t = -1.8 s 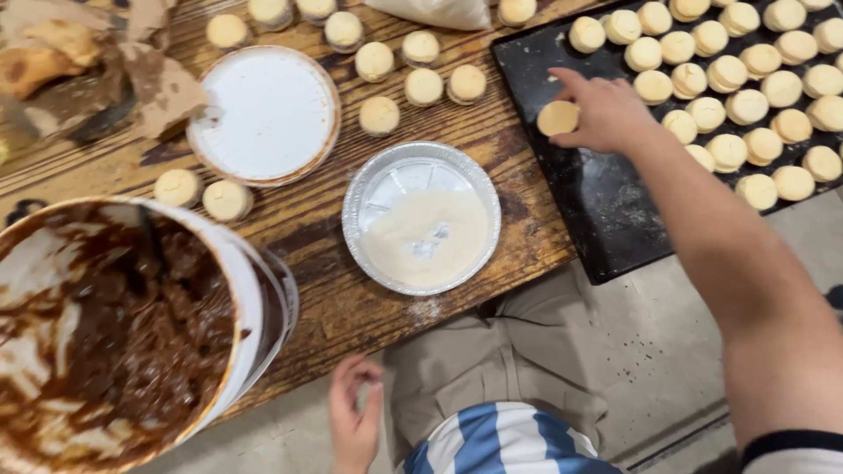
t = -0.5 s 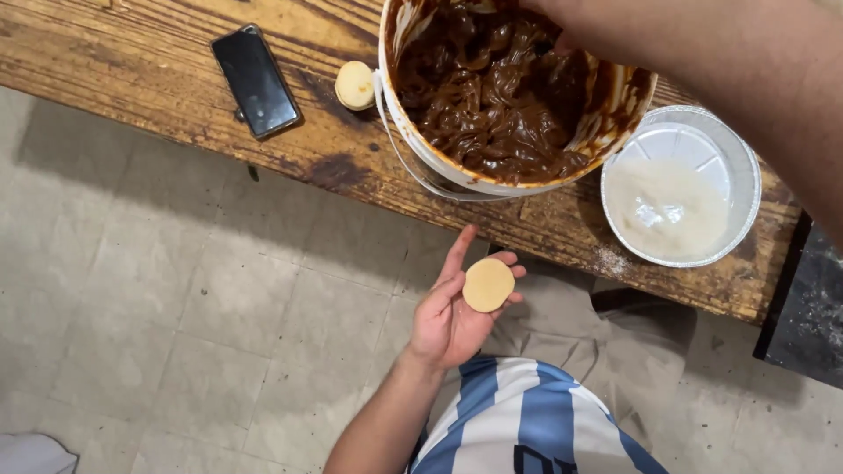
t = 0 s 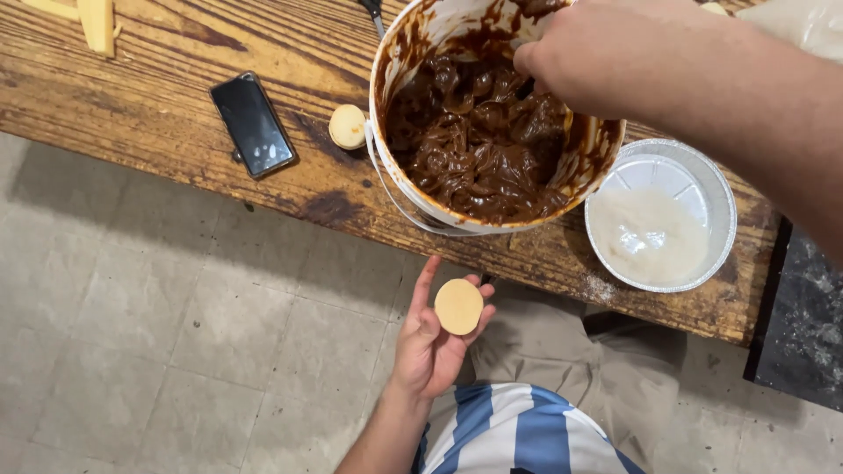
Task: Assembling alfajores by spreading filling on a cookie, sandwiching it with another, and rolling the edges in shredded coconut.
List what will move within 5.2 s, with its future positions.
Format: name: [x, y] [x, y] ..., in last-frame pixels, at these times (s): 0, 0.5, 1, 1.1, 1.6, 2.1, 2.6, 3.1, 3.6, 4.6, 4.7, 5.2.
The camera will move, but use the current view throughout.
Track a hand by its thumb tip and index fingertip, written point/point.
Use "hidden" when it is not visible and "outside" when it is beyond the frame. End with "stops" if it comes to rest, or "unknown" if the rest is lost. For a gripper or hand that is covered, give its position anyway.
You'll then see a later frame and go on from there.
round pale cookie (base): [458, 307] [444, 304] [430, 308] [434, 307] [512, 311] [580, 300] [605, 302] [618, 295] [617, 298] [596, 284] [594, 286] [598, 293]
black-handled metal spoon: [526, 90] [522, 93] [518, 97] [521, 96] [609, 109] [697, 287] [651, 304] [637, 303] [648, 312] [657, 333] stops
left hand: [420, 311]/[437, 256] [415, 323]/[414, 255] [411, 334]/[394, 253] [414, 334]/[398, 253] [489, 341]/[475, 247] [570, 324]/[547, 229] [594, 338]/[569, 232] [611, 329]/[583, 232] [609, 325]/[583, 233] [581, 312]/[556, 225] [583, 315]/[556, 222] [597, 331]/[555, 221]
right hand: [559, 74]/[545, 69] [551, 68]/[539, 61] [534, 84]/[534, 77] [546, 82]/[546, 75] [683, 114]/[663, 103] [800, 301]/[769, 274] [723, 348]/[727, 332] [677, 354]/[692, 341] [683, 353]/[699, 348] [686, 373]/[700, 361] [684, 372]/[698, 360] [687, 368]/[701, 354]

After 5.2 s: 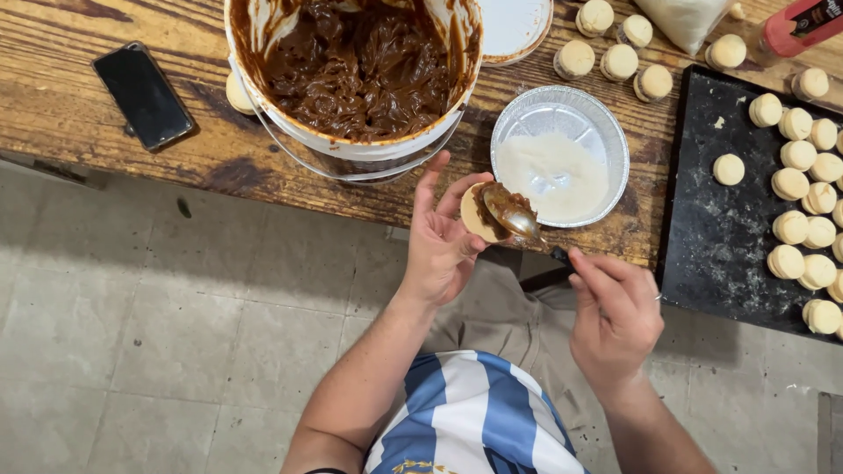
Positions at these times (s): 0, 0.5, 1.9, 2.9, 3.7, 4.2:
round pale cookie (base): [485, 212] [485, 213] [497, 202] [480, 253] [520, 231] [551, 225]
round pale cookie (top): [728, 169] [728, 169] [728, 169] [728, 169] [743, 161] [703, 225]
black-handled metal spoon: [549, 248] [554, 246] [616, 165] [435, 22] stops
left hand: [481, 242]/[445, 153] [483, 240]/[444, 151] [471, 224]/[468, 145] [465, 263]/[468, 202] [510, 233]/[504, 183] [536, 228]/[528, 176]
right hand: [571, 272]/[577, 253] [581, 271]/[583, 251] [656, 199]/[616, 191] [770, 147]/[805, 122] [727, 168]/[768, 135] [720, 251]/[728, 179]

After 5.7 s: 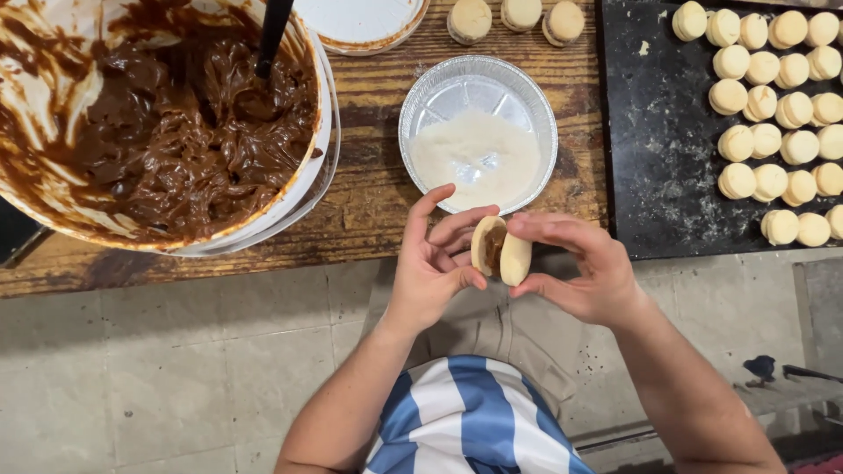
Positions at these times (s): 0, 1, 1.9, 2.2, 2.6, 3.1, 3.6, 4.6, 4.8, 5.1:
round pale cookie (base): [487, 246] [472, 241] [459, 233] [459, 234] [456, 249] [477, 254] [469, 240] [468, 246] [472, 251] [472, 254]
round pale cookie (top): [515, 255] [497, 250] [480, 241] [498, 231] [496, 259] [505, 264] [480, 266] [506, 248] [516, 275] [545, 266]
left hand: [485, 280]/[450, 187] [459, 268]/[437, 173] [443, 262]/[433, 167] [470, 269]/[401, 189] [469, 282]/[397, 192] [473, 295]/[431, 178] [428, 261]/[457, 173] [482, 282]/[412, 200] [479, 294]/[414, 195] [474, 298]/[412, 190]
right hand: [520, 294]/[547, 226] [510, 294]/[518, 215] [495, 278]/[489, 211] [495, 263]/[531, 188] [498, 302]/[534, 228] [517, 314]/[533, 237] [501, 287]/[474, 255] [510, 293]/[543, 218] [525, 324]/[553, 253] [560, 318]/[594, 223]

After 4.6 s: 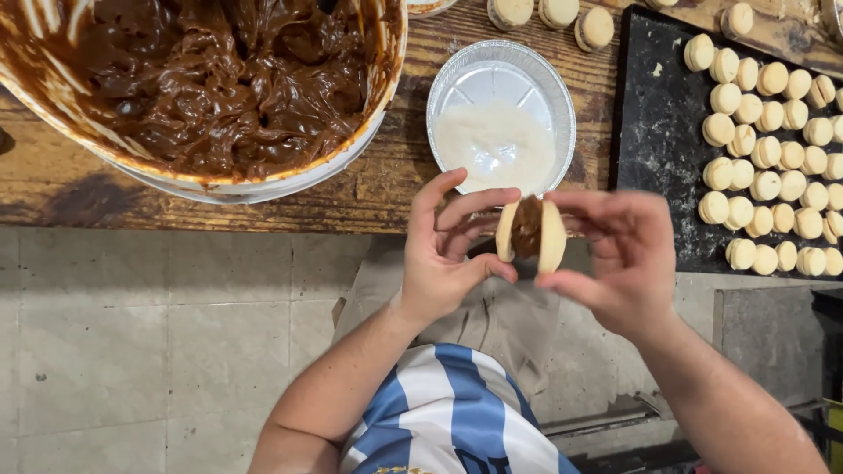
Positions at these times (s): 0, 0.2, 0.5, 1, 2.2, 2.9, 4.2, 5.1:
round pale cookie (base): [510, 232] [514, 237] [515, 240] [512, 236] [497, 226] [511, 238] [484, 245] [488, 249]
round pale cookie (top): [551, 238] [559, 266] [598, 260] [548, 245] [521, 234] [529, 250] [501, 250] [505, 253]
left hand: [514, 270]/[462, 176] [513, 281]/[462, 172] [509, 285]/[460, 167] [511, 276]/[469, 168] [491, 244]/[464, 149] [495, 267]/[461, 177] [506, 286]/[456, 205] [495, 295]/[456, 211]
right hand: [548, 284]/[595, 213] [558, 316]/[609, 248] [603, 313]/[660, 223] [545, 292]/[582, 227] [520, 258]/[551, 173] [546, 248]/[531, 192] [518, 239]/[498, 227] [523, 245]/[488, 237]

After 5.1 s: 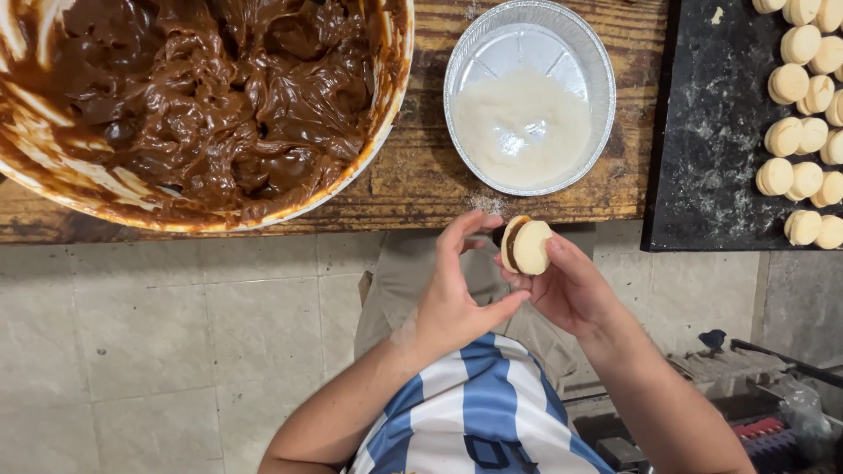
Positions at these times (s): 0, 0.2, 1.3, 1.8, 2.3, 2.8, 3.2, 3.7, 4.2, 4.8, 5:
round pale cookie (base): [514, 244] [510, 245] [525, 268] [525, 264] [529, 262] [533, 257] [543, 260] [537, 279] [535, 276] [512, 245] [513, 243]
round pale cookie (top): [532, 248] [528, 249] [547, 272] [549, 267] [552, 267] [555, 265] [557, 281] [550, 299] [547, 295] [535, 256] [539, 251]
left hand: [522, 298]/[478, 211] [529, 293]/[475, 205] [524, 326]/[525, 211] [525, 309]/[526, 211] [523, 322]/[533, 227] [522, 321]/[526, 209] [504, 268]/[510, 199] [514, 293]/[534, 200] [513, 299]/[530, 191] [504, 267]/[497, 182] [506, 266]/[500, 184]
right hand: [553, 240]/[514, 229] [550, 244]/[510, 232] [571, 272]/[513, 219] [575, 266]/[519, 217] [571, 273]/[528, 211] [571, 273]/[533, 210] [562, 302]/[555, 195] [561, 326]/[512, 211] [561, 323]/[505, 207] [525, 284]/[585, 209] [527, 280]/[582, 204]

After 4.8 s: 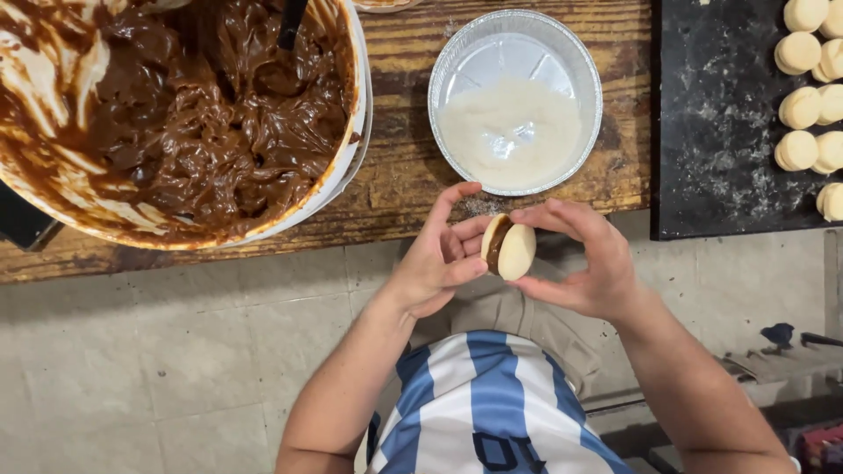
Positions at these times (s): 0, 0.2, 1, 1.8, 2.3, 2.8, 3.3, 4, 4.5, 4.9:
round pale cookie (base): [494, 242] [495, 241] [510, 234] [516, 252] [522, 237] [514, 225] [520, 222] [525, 230] [532, 217] [535, 220]
round pale cookie (top): [516, 252] [520, 246] [544, 231] [551, 244] [575, 213] [578, 214] [574, 212] [564, 236] [567, 223] [562, 227]
left hand: [484, 264]/[480, 184] [486, 263]/[482, 186] [511, 271]/[472, 178] [518, 286]/[484, 218] [505, 260]/[506, 181] [491, 241]/[497, 173] [503, 240]/[492, 174] [522, 271]/[470, 177] [532, 255]/[488, 156] [532, 257]/[495, 151]
right hand: [513, 280]/[553, 201] [515, 276]/[552, 198] [545, 265]/[560, 170] [560, 270]/[557, 181] [581, 251]/[578, 148] [583, 254]/[585, 146] [582, 244]/[590, 146] [569, 280]/[587, 170] [542, 264]/[614, 175] [550, 269]/[603, 171]

